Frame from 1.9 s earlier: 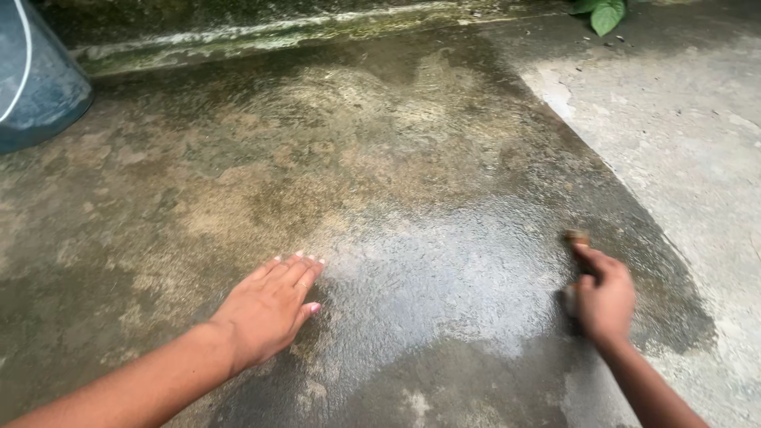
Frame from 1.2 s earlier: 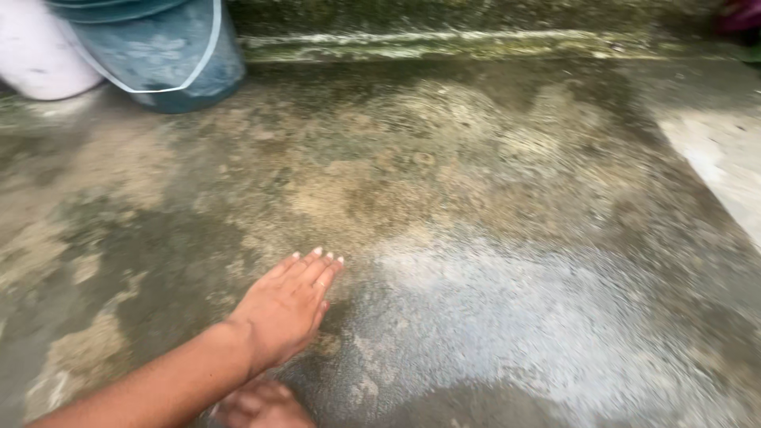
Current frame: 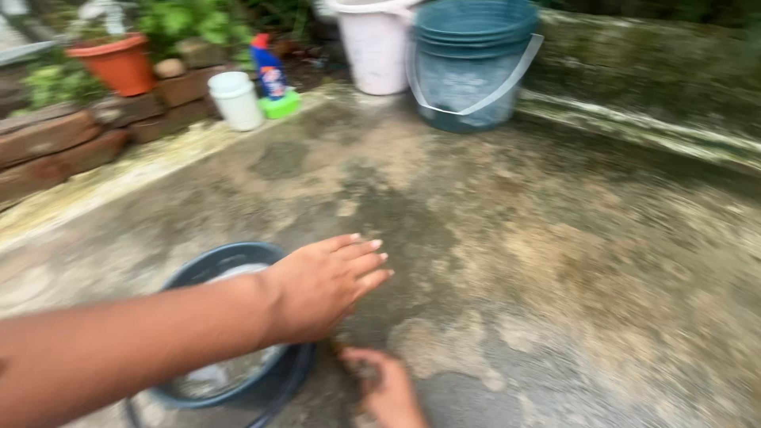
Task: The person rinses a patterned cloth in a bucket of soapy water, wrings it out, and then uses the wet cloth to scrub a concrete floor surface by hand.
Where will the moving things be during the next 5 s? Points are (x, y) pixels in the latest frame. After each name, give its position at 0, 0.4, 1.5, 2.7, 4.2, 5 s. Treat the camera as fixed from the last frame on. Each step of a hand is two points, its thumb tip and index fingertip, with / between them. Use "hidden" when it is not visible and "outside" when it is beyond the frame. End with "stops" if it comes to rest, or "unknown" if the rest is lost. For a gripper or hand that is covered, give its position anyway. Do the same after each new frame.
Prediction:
orange and grey patterned cloth: (357, 369) (302, 283) (232, 307) (215, 269) (176, 258) hidden
left hand: (350, 309)/(390, 268) (254, 244)/(259, 250) (231, 314)/(237, 294) (202, 289)/(220, 268) (140, 253)/(148, 265) (226, 354)/(242, 337)
right hand: (370, 386)/(348, 355) (286, 270)/(271, 241) (214, 321)/(225, 285) (191, 284)/(203, 259) (181, 311)/(204, 275) (266, 345)/(258, 342)

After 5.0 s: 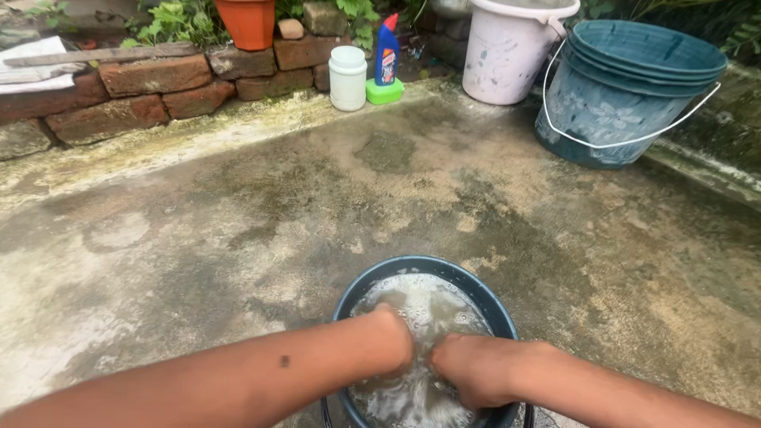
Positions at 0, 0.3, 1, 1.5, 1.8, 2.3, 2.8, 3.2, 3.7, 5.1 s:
orange and grey patterned cloth: hidden hidden (465, 356) (449, 357) (440, 353) (422, 347) (429, 339) (438, 330) (457, 325) (422, 357)
left hand: (384, 377)/(391, 359) (393, 386)/(399, 365) (409, 386)/(414, 362) (408, 376)/(411, 351) (376, 384)/(379, 356) (374, 384)/(382, 363) (383, 374)/(398, 338) (439, 409)/(462, 343) (426, 333)/(431, 309) (389, 390)/(395, 338)
right hand: (475, 395)/(448, 382) (467, 382)/(454, 372) (493, 369)/(451, 322) (463, 358)/(438, 328) (470, 367)/(459, 361) (459, 333)/(420, 309) (435, 364)/(424, 357) (466, 311)/(410, 286) (510, 354)/(463, 301) (452, 390)/(451, 349)

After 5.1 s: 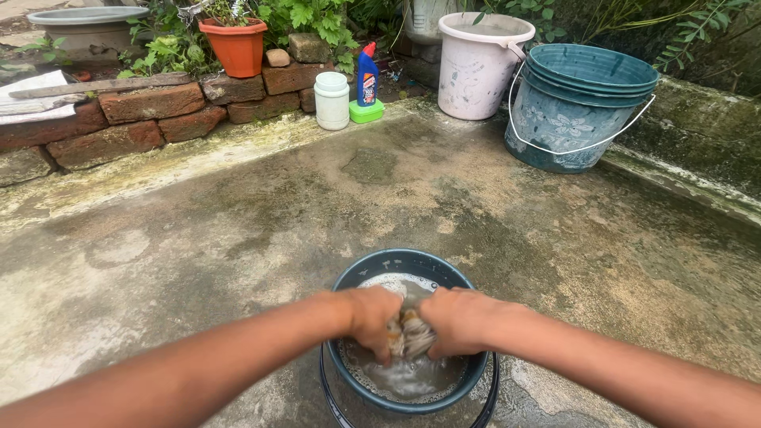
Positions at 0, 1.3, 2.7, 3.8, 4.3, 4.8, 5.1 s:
orange and grey patterned cloth: (410, 334) (425, 295) (417, 303) (413, 303) (418, 299) (427, 308) (422, 323)
left hand: (383, 365)/(387, 323) (401, 343)/(425, 311) (411, 302)/(395, 269) (390, 347)/(394, 329) (392, 359)/(401, 299) (388, 318)/(453, 277) (405, 315)/(424, 288)
right hand: (437, 358)/(436, 325) (457, 283)/(424, 259) (408, 320)/(402, 310) (408, 324)/(400, 315) (412, 315)/(406, 307) (404, 322)/(398, 313) (410, 347)/(408, 339)

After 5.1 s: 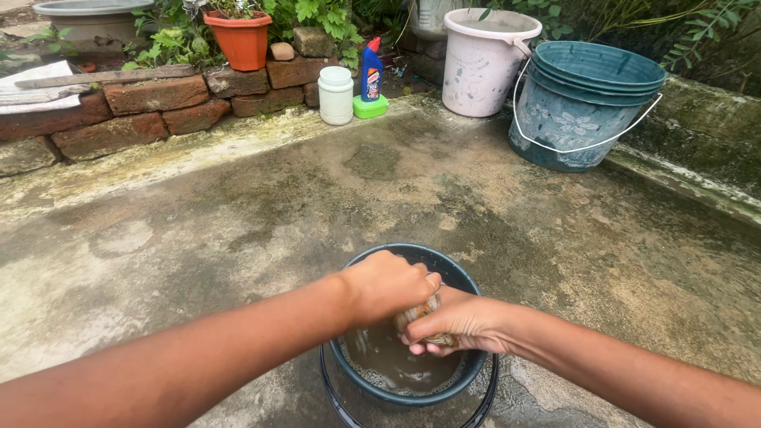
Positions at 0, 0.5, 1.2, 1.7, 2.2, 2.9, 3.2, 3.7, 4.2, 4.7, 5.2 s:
orange and grey patterned cloth: (421, 316) (418, 303) (413, 308) (412, 309) (423, 292) (578, 286) (704, 353) outside outside outside outside
left hand: (404, 308)/(424, 282) (409, 330)/(395, 307) (399, 343)/(392, 333) (401, 345)/(394, 336) (388, 291)/(404, 252) (573, 299)/(566, 268) (665, 349)/(697, 319) outside outside outside outside
right hand: (408, 340)/(406, 332) (415, 342)/(425, 324) (415, 342)/(420, 313) (417, 341)/(414, 302) (411, 299)/(409, 283) (612, 266)/(589, 282) (760, 326)/(707, 347) outside outside outside outside

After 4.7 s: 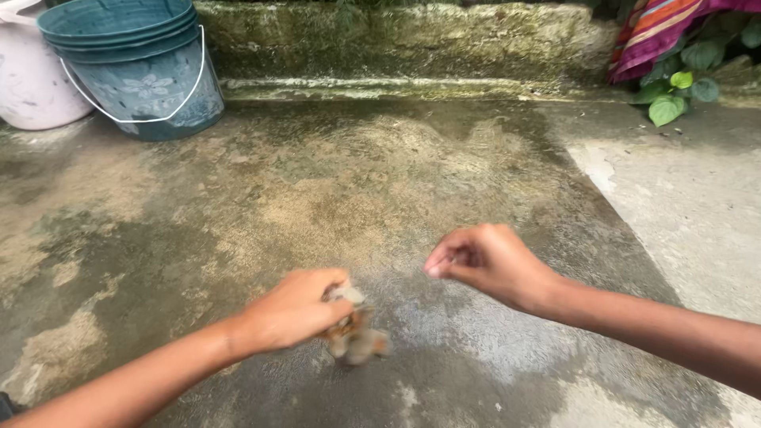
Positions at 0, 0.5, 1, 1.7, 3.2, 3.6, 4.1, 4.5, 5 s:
orange and grey patterned cloth: (352, 329) (383, 346) (410, 308) (429, 226) (493, 247) (440, 369) (380, 341) (450, 335) (533, 328)
left hand: (349, 303)/(351, 306) (389, 312)/(389, 309) (362, 338)/(358, 318) (348, 233)/(314, 249) (345, 244)/(370, 238) (310, 406)/(347, 357) (282, 387)/(311, 339) (259, 368)/(289, 322) (337, 362)/(361, 323)
right hand: (432, 278)/(428, 275) (399, 324)/(401, 312) (459, 279)/(468, 301) (543, 153)/(509, 178) (631, 176)/(604, 193) (518, 381)/(524, 349) (326, 359)/(359, 317) (239, 427)/(215, 415) (554, 377)/(539, 336)

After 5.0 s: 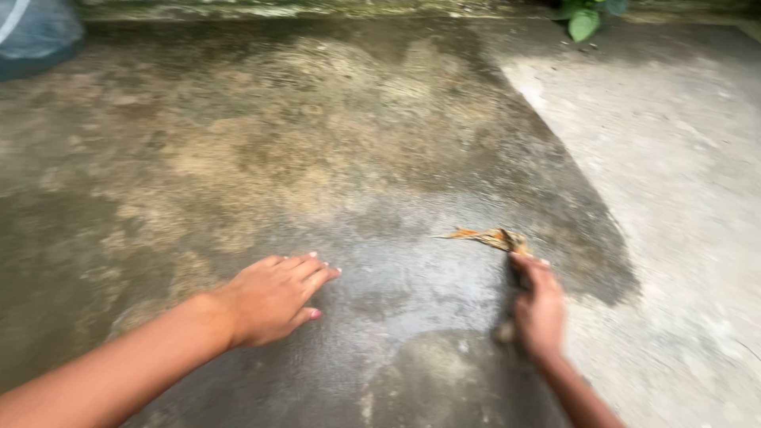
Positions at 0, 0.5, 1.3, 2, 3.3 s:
orange and grey patterned cloth: (505, 247) (494, 236) (477, 218) (682, 307) (684, 298)
left hand: (319, 314)/(336, 269) (336, 305)/(351, 258) (452, 279)/(460, 231) (555, 299)/(541, 235) (566, 323)/(552, 248)
right hand: (527, 288)/(511, 254) (304, 341)/(286, 330) (463, 254)/(455, 231) (710, 328)/(688, 298) (705, 328)/(684, 294)

